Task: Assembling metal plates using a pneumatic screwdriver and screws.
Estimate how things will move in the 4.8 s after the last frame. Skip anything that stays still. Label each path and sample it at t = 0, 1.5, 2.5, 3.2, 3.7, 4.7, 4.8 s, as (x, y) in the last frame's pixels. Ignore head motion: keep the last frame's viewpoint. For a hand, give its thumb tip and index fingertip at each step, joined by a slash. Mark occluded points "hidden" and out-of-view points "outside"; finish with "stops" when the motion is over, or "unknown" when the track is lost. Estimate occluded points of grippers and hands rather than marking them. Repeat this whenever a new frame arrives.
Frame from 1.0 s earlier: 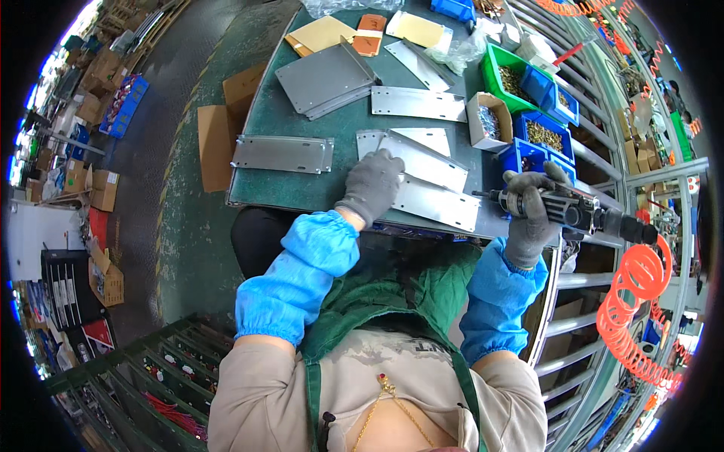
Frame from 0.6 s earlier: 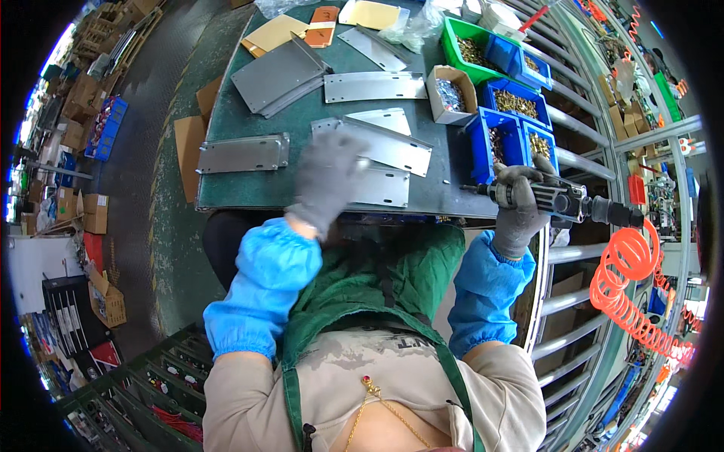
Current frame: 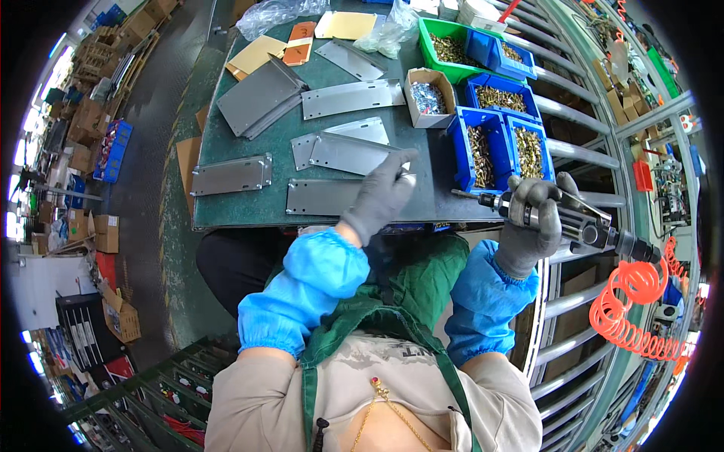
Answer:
pneumatic screwdriver: (571, 224) (515, 161) (505, 128) (514, 161) (515, 163) (528, 173) (529, 174)
left hand: (415, 179)/(420, 167) (404, 167)/(413, 161) (409, 174)/(406, 147) (435, 99)/(436, 99) (408, 102)/(417, 100) (396, 163)/(409, 161) (397, 165)/(410, 165)
right hand: (551, 206)/(565, 169) (503, 146)/(491, 131) (437, 130)/(450, 105) (456, 161)/(472, 133) (464, 158)/(477, 130) (519, 157)/(524, 131) (520, 157)/(525, 132)

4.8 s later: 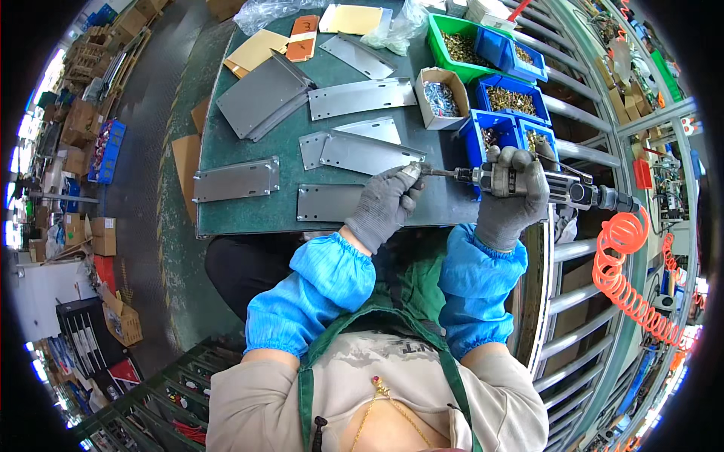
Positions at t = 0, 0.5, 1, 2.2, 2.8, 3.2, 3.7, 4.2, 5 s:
pneumatic screwdriver: (546, 186) (535, 177) (510, 166) (508, 173) (512, 169) (510, 171) (507, 168) (500, 189) (506, 197)
slotted metal plate: (342, 203) (342, 203) (342, 203) (342, 203) (344, 203) (290, 197) hidden hidden hidden
slotted metal plate: (370, 154) (370, 154) (370, 154) (368, 149) (357, 193) (319, 184) (231, 187) stops
slotted metal plate: (353, 130) (353, 130) (353, 130) (353, 130) (353, 130) (353, 130) (332, 141) (383, 185) (383, 185)
slotted metal plate: (361, 97) (361, 97) (361, 97) (361, 97) (361, 97) (361, 97) (361, 97) (366, 97) (377, 144)
left hand: (410, 169)/(423, 169) (418, 176)/(421, 172) (404, 169)/(410, 162) (364, 137)/(364, 132) (350, 179)/(350, 170) (295, 168)/(298, 162) (329, 138)/(328, 131) (360, 104)/(352, 84) (365, 135)/(361, 127)
right hand: (539, 170)/(544, 143) (514, 158)/(506, 146) (447, 162)/(462, 130) (450, 174)/(464, 150) (464, 166)/(480, 139) (462, 169)/(479, 141) (454, 171)/(472, 142) (445, 188)/(462, 156) (448, 193)/(466, 161)

